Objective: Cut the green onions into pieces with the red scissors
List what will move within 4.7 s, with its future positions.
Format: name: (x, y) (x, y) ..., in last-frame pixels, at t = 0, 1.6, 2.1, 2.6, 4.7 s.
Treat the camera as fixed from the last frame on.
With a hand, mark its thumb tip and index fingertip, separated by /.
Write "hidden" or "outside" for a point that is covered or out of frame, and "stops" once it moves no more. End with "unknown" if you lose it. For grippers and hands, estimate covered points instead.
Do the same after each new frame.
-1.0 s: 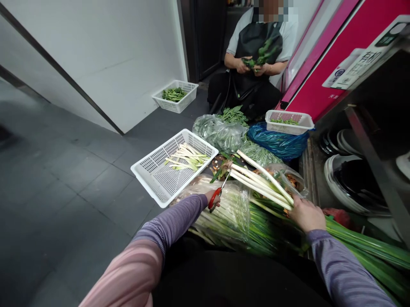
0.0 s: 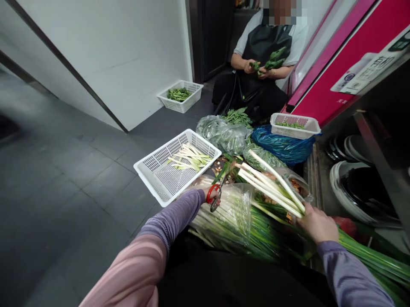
red-handled scissors: (217, 189) (204, 199) (220, 195) (235, 191) (254, 214)
bunch of green onions: (306, 217) (215, 211) (223, 212) (245, 210) (351, 178)
left hand: (220, 198)/(222, 197) (223, 201)/(214, 185) unknown
right hand: (296, 213)/(302, 207) (215, 244)/(215, 221) (211, 191)/(222, 177) (244, 184)/(255, 176) (394, 172)/(394, 169)

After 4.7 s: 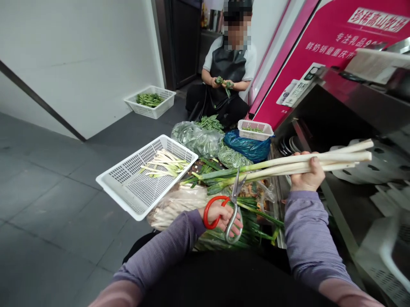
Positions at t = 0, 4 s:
red-handled scissors: (231, 205) (167, 194)
bunch of green onions: (291, 165) (217, 159)
left hand: (226, 222)/(238, 218) (176, 188)/(175, 188)
right hand: (311, 158)/(312, 156) (209, 148)/(216, 143)

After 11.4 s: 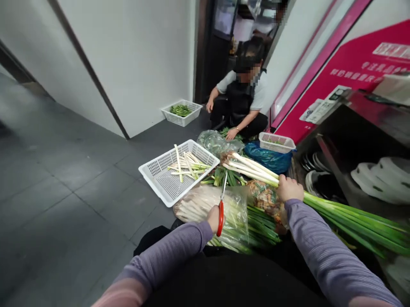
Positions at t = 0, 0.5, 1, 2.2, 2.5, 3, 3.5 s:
red-handled scissors: (222, 207) (229, 188) (225, 187) (218, 181) (222, 196) (227, 194) (222, 190)
bunch of green onions: (295, 193) (291, 199) (291, 200) stops
left hand: (227, 217)/(222, 212) (233, 196)/(231, 192) (224, 195)/(225, 191) (217, 188)/(220, 188) (223, 203)/(224, 201) (231, 197)/(232, 200) (224, 195)/(226, 196)
right hand: (280, 183)/(281, 181) (280, 191)/(279, 187) (279, 193)/(278, 190) (280, 195)/(279, 191) (279, 192)/(279, 189) (278, 197)/(278, 194) (275, 199)/(278, 193)

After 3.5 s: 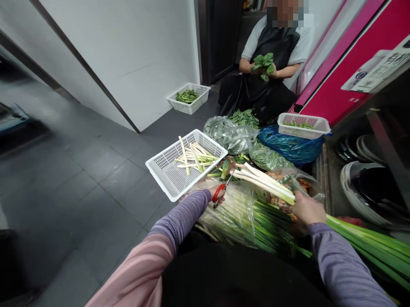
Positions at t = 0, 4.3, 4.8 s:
red-handled scissors: (222, 189) (246, 210) (248, 210)
bunch of green onions: (309, 210) (260, 194) (291, 178)
left hand: (224, 196)/(226, 197) (259, 205)/(258, 202) (245, 217)/(246, 214)
right hand: (288, 203)/(293, 196) (245, 240)/(244, 234) (323, 212)/(322, 209)

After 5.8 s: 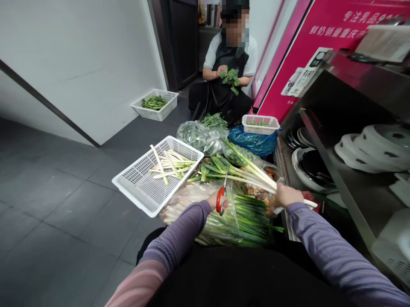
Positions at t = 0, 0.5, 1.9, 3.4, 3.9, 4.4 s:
red-handled scissors: (223, 194) (226, 195) (227, 198) (228, 202) (228, 202) (168, 213)
bunch of green onions: (256, 177) (255, 183) hidden (289, 186) (245, 178) (210, 172)
left hand: (230, 198)/(227, 199) (229, 196)/(230, 200) (230, 205)/(232, 203) (231, 212)/(233, 210) (234, 205)/(233, 206) (175, 210)/(175, 208)

